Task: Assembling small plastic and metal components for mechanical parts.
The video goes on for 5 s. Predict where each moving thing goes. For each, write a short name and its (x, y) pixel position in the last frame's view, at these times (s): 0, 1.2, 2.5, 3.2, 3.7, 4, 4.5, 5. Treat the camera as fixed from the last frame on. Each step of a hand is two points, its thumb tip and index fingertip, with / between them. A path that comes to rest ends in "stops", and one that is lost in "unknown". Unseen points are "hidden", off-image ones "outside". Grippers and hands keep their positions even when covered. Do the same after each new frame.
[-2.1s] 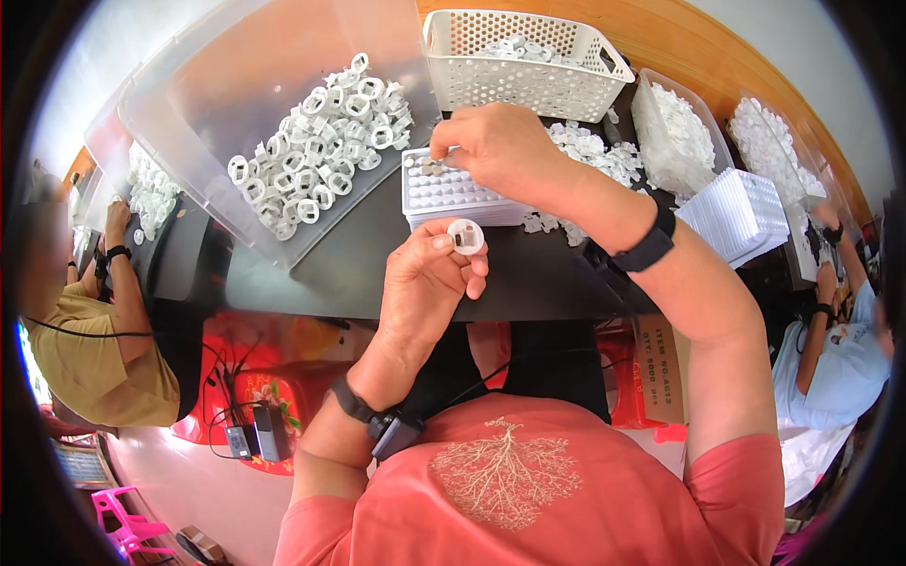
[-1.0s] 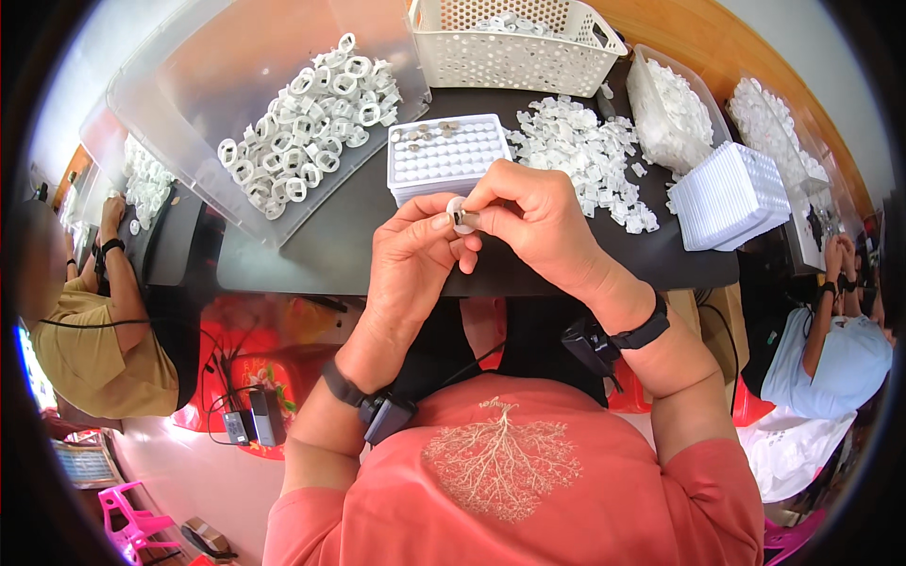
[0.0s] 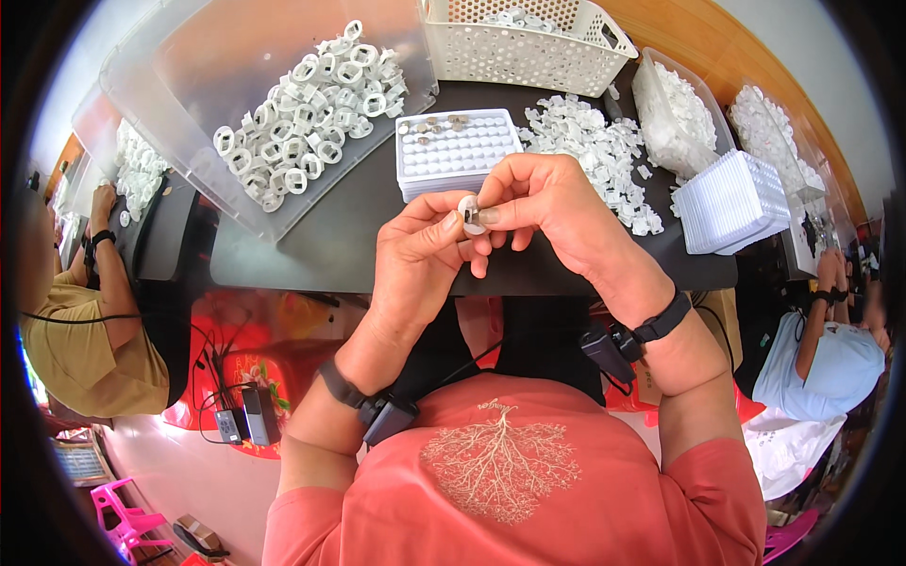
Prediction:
round white plastic housing: (471, 215) (478, 216) (496, 219) (487, 183) (481, 196) (483, 220) (464, 222) (467, 226)
small metal button cell: (477, 216) (488, 226) (511, 228) (460, 280) (454, 285) (496, 222) (474, 225) (471, 226)
left hand: (453, 209)/(473, 201) (462, 214)/(475, 202) (484, 212)/(495, 204) (460, 180)/(477, 164) (456, 193)/(471, 180) (464, 218)/(480, 203) (448, 222)/(461, 206) (452, 223)/(466, 208)
right hand: (484, 213)/(489, 210) (495, 231)/(499, 228) (510, 234)/(513, 229) (475, 276)/(470, 268) (465, 292)/(464, 280) (502, 229)/(510, 219) (478, 228)/(485, 230) (475, 220)/(487, 220)

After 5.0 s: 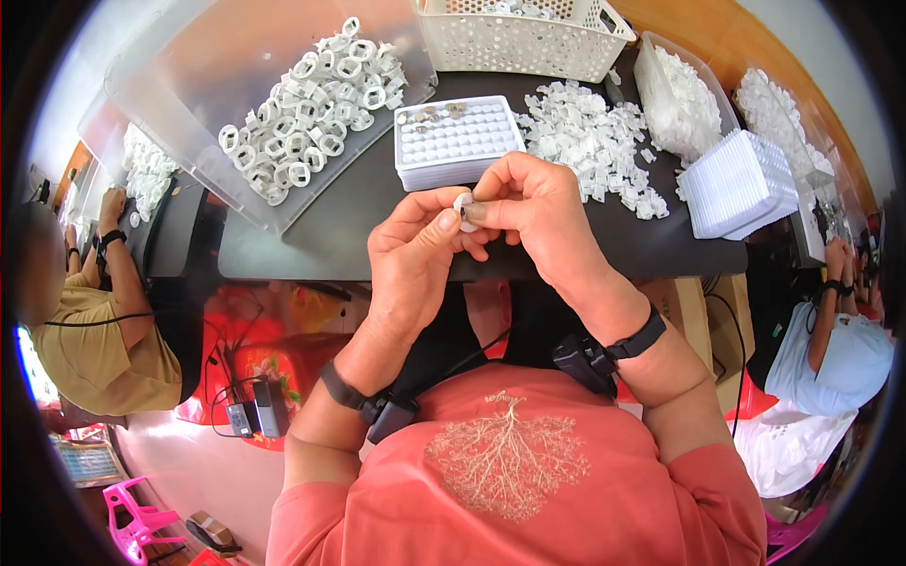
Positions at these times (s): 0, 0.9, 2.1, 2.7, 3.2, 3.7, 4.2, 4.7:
round white plastic housing: (464, 212) (462, 207) (455, 201) (457, 201) (457, 201) (460, 202) (457, 189) (476, 199)
small metal button cell: hidden (450, 120) (461, 202) (465, 205) (465, 207) (471, 201) (432, 274) (489, 200)
left hand: (449, 209)/(464, 195) (433, 197)/(463, 192) (433, 194)/(459, 186) (438, 195)/(463, 187) (435, 190)/(463, 186) (437, 194)/(461, 185) (428, 184)/(453, 174) (453, 192)/(473, 184)
right hand: (472, 206)/(483, 206) (466, 119)/(459, 114) (480, 197)/(476, 192) (484, 207)/(477, 199) (483, 208)/(480, 205) (479, 209)/(478, 206) (446, 272)/(444, 264) (507, 204)/(501, 199)

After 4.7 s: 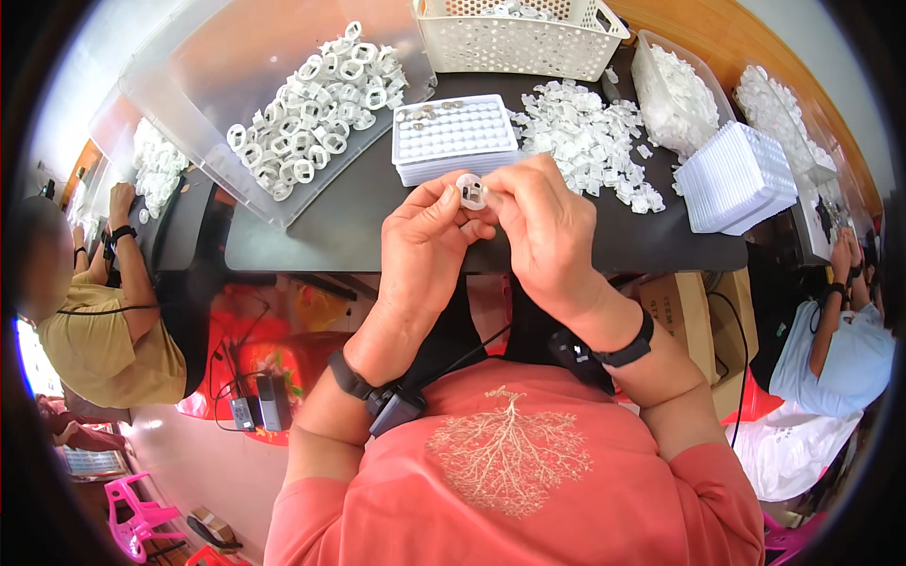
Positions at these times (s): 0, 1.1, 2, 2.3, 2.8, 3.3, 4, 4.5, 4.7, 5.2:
round white plastic housing: (471, 191) (494, 212) (514, 230) (528, 215) (530, 209) (521, 221) (513, 211) (514, 218) (513, 217) (503, 168)
small metal button cell: (483, 191) (497, 212) hidden hidden hidden (522, 223) (515, 213) (516, 220) (516, 219) (506, 170)
small white plastic cover: hidden hidden hidden hidden hidden hidden hidden (572, 198) (577, 199) (481, 252)
left hand: (449, 185)/(469, 177) (483, 203)/(496, 198) (511, 238)/(523, 207) (531, 228)/(536, 198) (527, 220)/(533, 196) (511, 217)/(522, 200) (494, 205)/(514, 191) (495, 213)/(518, 193) (494, 214)/(516, 195) (484, 167)/(498, 150)
right hand: (501, 195)/(494, 190) (504, 207)/(511, 203) (526, 236)/(532, 236) (538, 219)/(546, 220) (543, 223)/(542, 221) (600, 223)/(609, 216) (606, 199)/(602, 193) (588, 205)/(591, 208) (592, 205)/(595, 208) (502, 251)/(506, 247)

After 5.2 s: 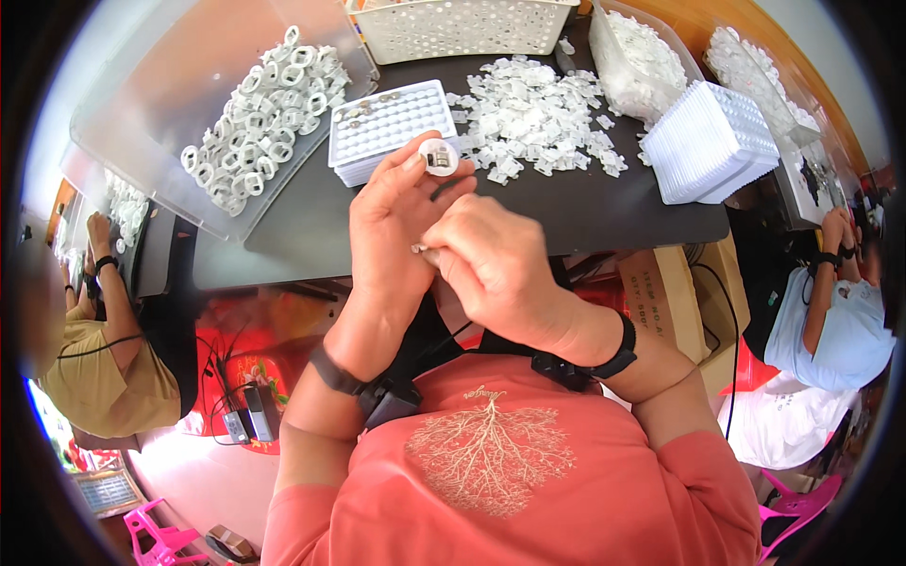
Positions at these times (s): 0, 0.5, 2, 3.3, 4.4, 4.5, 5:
round white plastic housing: (439, 157) (419, 163) (435, 194) (447, 204) hidden hidden hidden
small metal button cell: (442, 158) (422, 164) hidden hidden hidden hidden hidden
small white plastic cover: (419, 249) (404, 266) (440, 193) (450, 203) hidden hidden hidden
left hand: (415, 158)/(434, 138) (389, 162)/(422, 144) (412, 194)/(440, 173) (425, 202)/(448, 185) (289, 163)/(276, 145) (289, 162)/(277, 146) (267, 201)/(253, 187)
right hand: (443, 245)/(444, 242) (418, 264)/(407, 250) (450, 185)/(458, 195) (448, 197)/(464, 197) (364, 141)/(377, 137) (381, 168)/(395, 162) (409, 228)/(421, 218)

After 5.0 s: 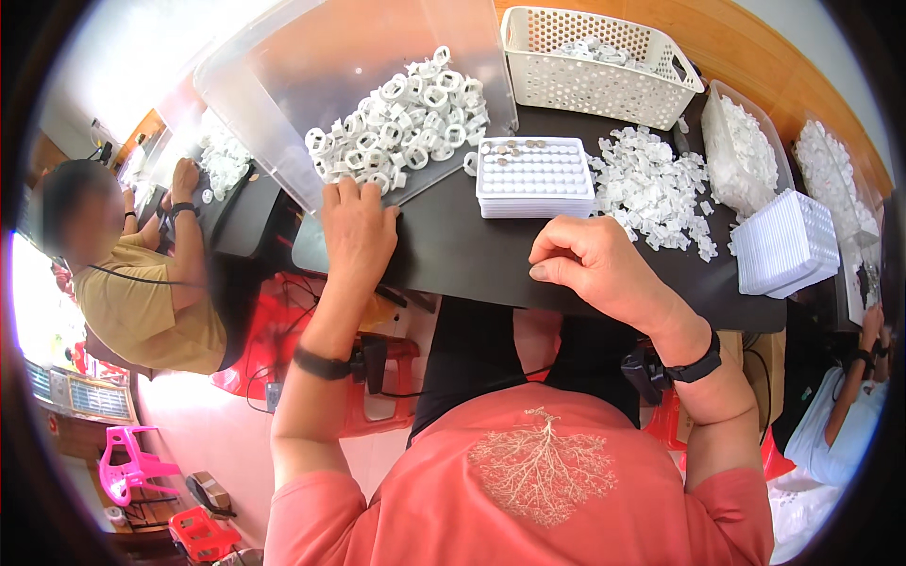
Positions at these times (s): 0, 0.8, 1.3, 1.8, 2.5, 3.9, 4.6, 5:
round white plastic housing: (471, 164) (459, 193) (485, 187) (511, 181) (587, 220) (551, 202) (551, 176) (556, 184)
large clear bin of white rings: (361, 92) (348, 113) (351, 107) (337, 103) (348, 100) stops
left hand: (388, 205)/(378, 188) (322, 222)/(315, 233) (314, 206)/(314, 213) (331, 212)/(322, 218) (562, 216)/(574, 209) (531, 197)/(553, 194) (527, 170)/(547, 166) (534, 180)/(551, 173)
right hand: (538, 272)/(548, 266) (486, 207)/(489, 207) (483, 166)/(483, 167) (517, 174)/(520, 172) (592, 210)/(593, 212) (543, 144)/(534, 145) (542, 254)/(542, 251) (536, 272)/(538, 262)

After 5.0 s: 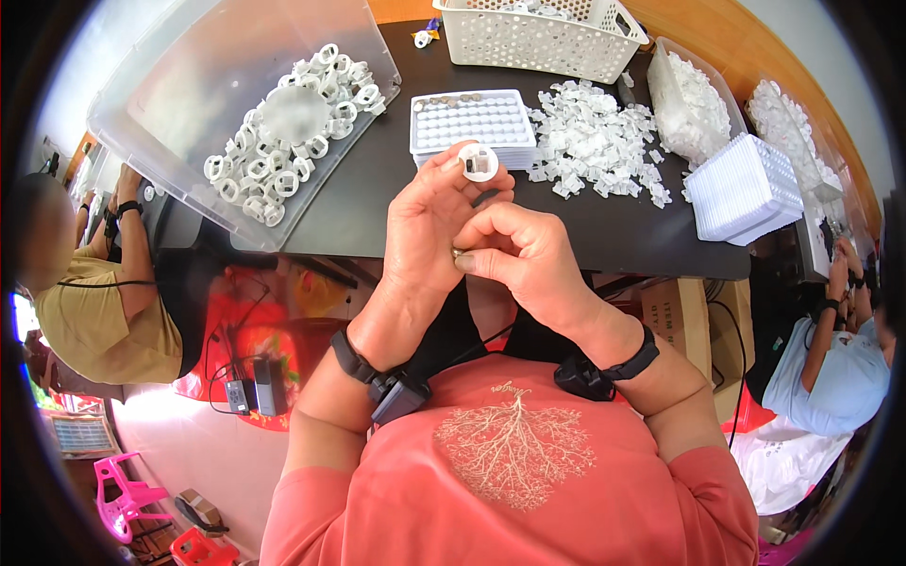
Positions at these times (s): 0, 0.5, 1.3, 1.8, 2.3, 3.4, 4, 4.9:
round white plastic housing: (478, 163) (483, 173) (486, 194) (490, 197) (489, 195) (490, 187) stops
small metal button cell: (457, 253) (463, 258) (492, 195) (494, 197) (492, 197) hidden hidden hidden
left hand: (452, 161)/(474, 148) (460, 172)/(480, 162) (472, 194)/(486, 180) (478, 194)/(492, 181) (470, 189)/(490, 182) (472, 179)/(493, 177) stops
right hand: (465, 260)/(465, 249) (469, 270)/(472, 256) (498, 202)/(506, 202) (497, 193)/(506, 191) (502, 118)/(504, 117) (510, 178)/(512, 182) (497, 190)/(504, 194) (493, 179)/(500, 180)

